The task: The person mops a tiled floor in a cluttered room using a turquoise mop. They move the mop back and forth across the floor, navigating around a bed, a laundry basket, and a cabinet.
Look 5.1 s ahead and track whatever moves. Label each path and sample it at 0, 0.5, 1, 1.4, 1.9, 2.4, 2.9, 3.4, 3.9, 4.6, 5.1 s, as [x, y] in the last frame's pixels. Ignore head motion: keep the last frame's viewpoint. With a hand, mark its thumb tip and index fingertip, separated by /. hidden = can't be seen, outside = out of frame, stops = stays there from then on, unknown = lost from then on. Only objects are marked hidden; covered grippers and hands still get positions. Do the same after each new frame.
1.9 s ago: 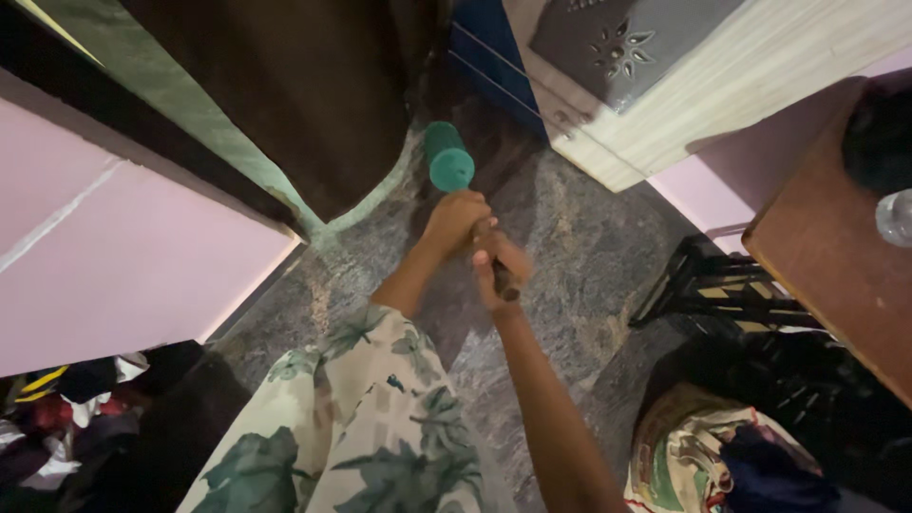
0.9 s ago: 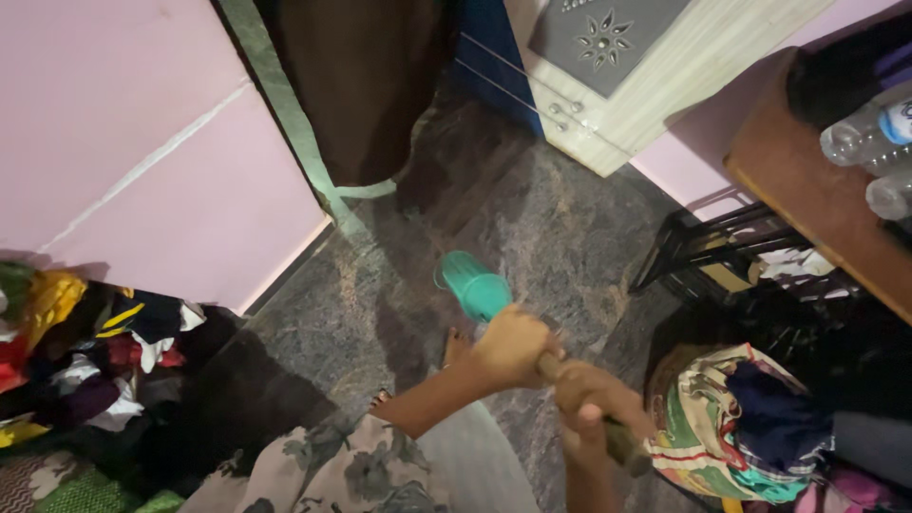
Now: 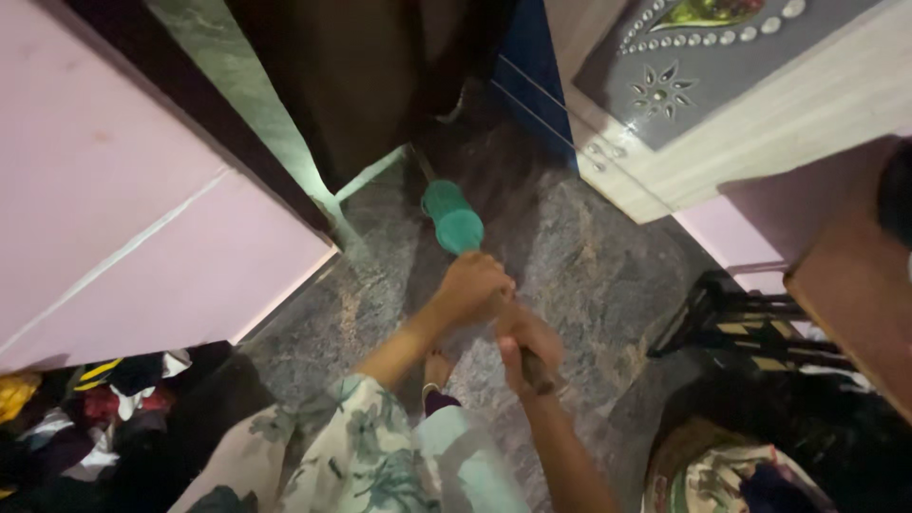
turquoise mop with wooden handle: [453, 219] [458, 172] [463, 358] outside [439, 387] [387, 279] [406, 417] outside outside [383, 343] outside
left hand: [503, 299]/[503, 299] [503, 233]/[497, 235] [532, 415]/[528, 408] outside [533, 446]/[527, 438] [445, 327]/[443, 322] [488, 453]/[483, 456] outside outside [440, 388]/[428, 398] outside
right hand: [504, 342]/[510, 342] [497, 256]/[494, 255] outside/[542, 503] outside outside [436, 381]/[438, 381] outside outside outside [405, 485]/[423, 490] outside

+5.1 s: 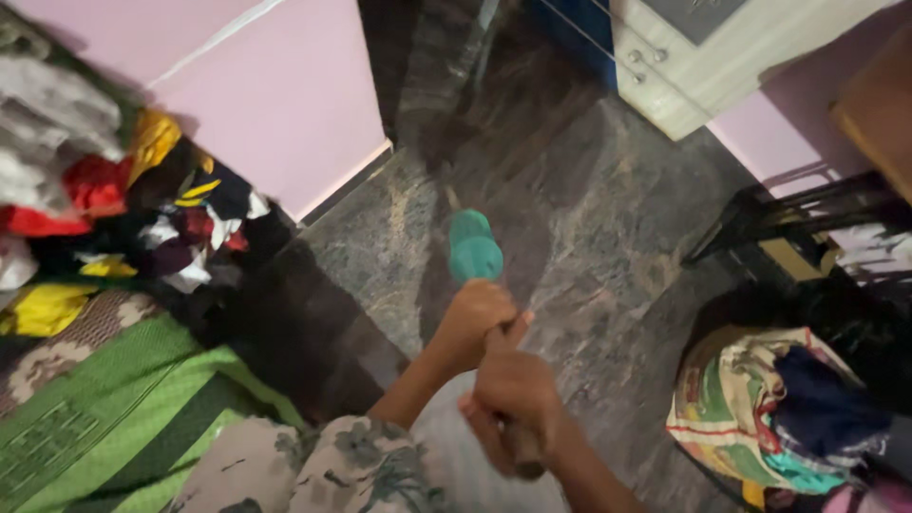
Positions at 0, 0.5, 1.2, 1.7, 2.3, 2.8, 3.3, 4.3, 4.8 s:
turquoise mop with wooden handle: [475, 249] [420, 388] [475, 244] [534, 133] [470, 269] [427, 283] [539, 144] [549, 87] [492, 114]
left hand: [527, 322]/[497, 331] [468, 432]/[435, 438] [484, 307]/[458, 320] [531, 202]/[518, 199] [470, 346]/[448, 341] [453, 351]/[434, 345] [534, 225]/[519, 224] [527, 174]/[510, 164] [472, 199]/[451, 192]
right hand: [467, 397]/[499, 417] outside [373, 409]/[410, 412] [462, 248]/[477, 254] [357, 393]/[388, 420] [296, 391]/[329, 411] [454, 228]/[476, 247] [444, 107]/[461, 131] [355, 101]/[359, 128]

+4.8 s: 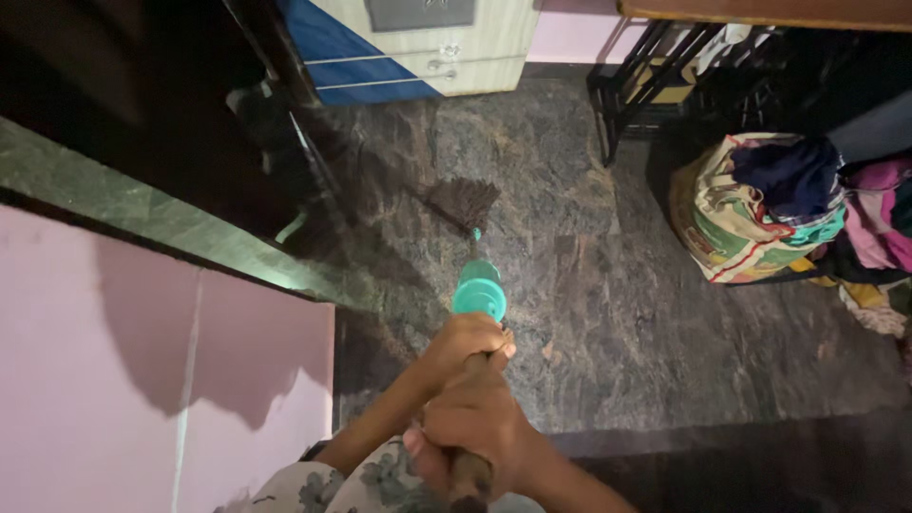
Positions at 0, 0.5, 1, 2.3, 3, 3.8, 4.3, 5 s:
turquoise mop with wooden handle: [479, 292] [512, 227] [577, 125] [441, 396] [479, 237] [520, 158] [477, 268] [566, 196]
left hand: [512, 347]/[488, 355] [545, 288]/[508, 301] [572, 210]/[548, 226] [494, 459]/[461, 461] [505, 311]/[487, 314] [539, 220]/[513, 227] [496, 341]/[461, 330] [556, 264]/[552, 246]
right hand: [417, 429]/[444, 447] [464, 352]/[515, 363] [495, 118]/[541, 146] outside [444, 363]/[469, 376] [474, 259]/[498, 268] [358, 354]/[388, 382] [456, 276]/[476, 291]

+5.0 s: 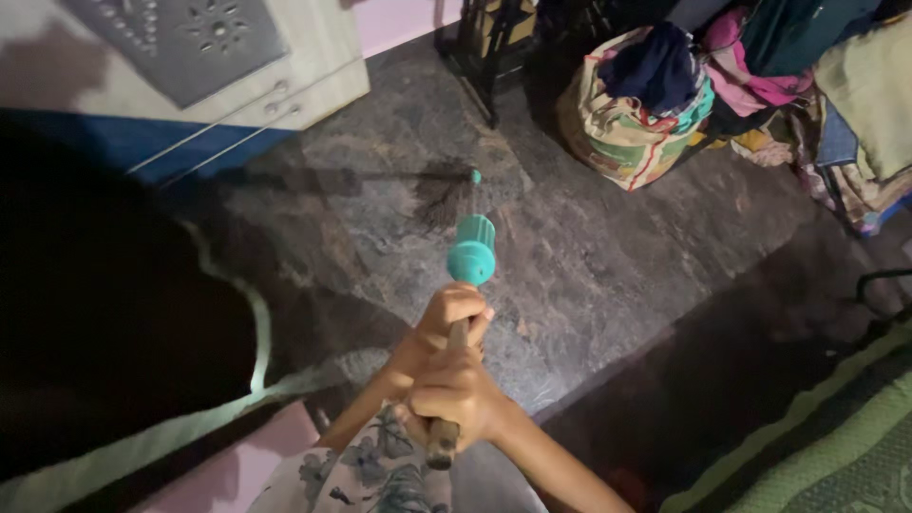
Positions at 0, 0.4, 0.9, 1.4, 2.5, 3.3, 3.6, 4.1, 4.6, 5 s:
turquoise mop with wooden handle: [472, 252] [521, 163] [497, 256] [408, 321] [577, 84] [494, 156] [475, 178] [530, 177] [628, 166] [619, 203]
left hand: [495, 314]/[483, 307] [537, 228]/[523, 233] [516, 331]/[489, 330] [406, 399]/[396, 387] [556, 152]/[541, 153] [472, 248]/[454, 239] [459, 274]/[439, 260] [484, 237]/[466, 227] [583, 228]/[564, 217] [579, 284]/[564, 273]
right hand: [403, 408]/[431, 414] [481, 290]/[500, 289] [428, 396]/[462, 420] [286, 437]/[326, 462] [485, 183]/[497, 176] [349, 192]/[361, 209] [332, 198]/[353, 234] [374, 202]/[384, 212] [513, 194]/[526, 209] [527, 233]/[541, 258]

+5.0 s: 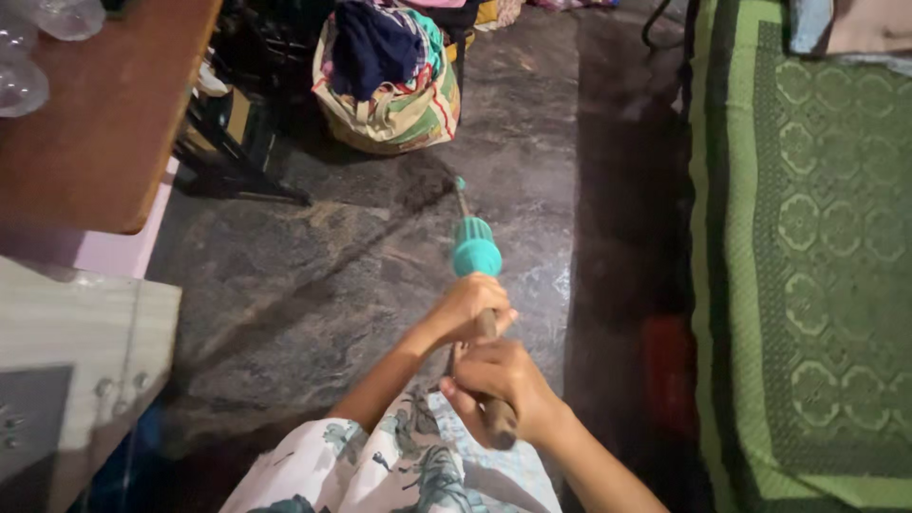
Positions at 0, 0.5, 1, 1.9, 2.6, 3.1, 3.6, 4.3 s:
turquoise mop with wooden handle: [476, 251] [397, 426] [414, 366] [526, 139] [543, 32] [468, 120] [484, 88] outside
left hand: [511, 317]/[493, 320] [450, 482]/[434, 461] [463, 419]/[440, 417] [533, 212]/[521, 212] [656, 129]/[616, 134] [553, 201]/[527, 202] [560, 176]/[537, 183] [582, 48]/[567, 57]
right hand: [449, 385]/[480, 396] outside outside [496, 230]/[524, 240] [749, 148]/[689, 181] [535, 167]/[530, 207] [532, 146]/[539, 177] outside/[595, 14]

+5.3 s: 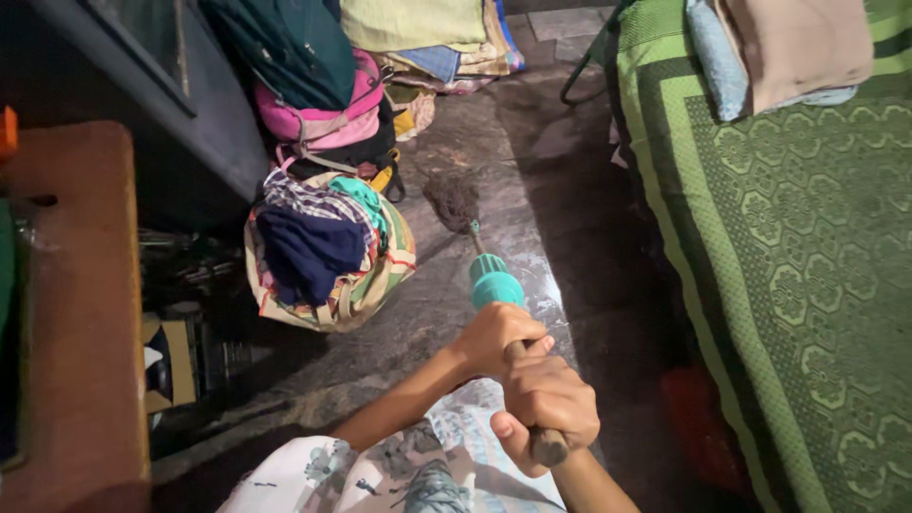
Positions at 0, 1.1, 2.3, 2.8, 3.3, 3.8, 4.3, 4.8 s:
turquoise mop with wooden handle: [496, 285] [564, 69] [514, 194] [565, 138] [593, 87] [557, 151] [483, 226] [550, 189]
left hand: [551, 339]/[523, 346] [572, 121]/[557, 124] [539, 282]/[511, 275] [571, 225]/[550, 222] [584, 158]/[571, 153] [550, 225]/[531, 220] [478, 300]/[457, 291] [516, 258]/[519, 235]
right hand: [497, 411]/[530, 425] [528, 146]/[552, 150] [478, 278]/[513, 296] [530, 212]/[549, 231] [546, 154]/[570, 162] [494, 214]/[518, 232] [352, 287]/[383, 312] [433, 245]/[457, 269]

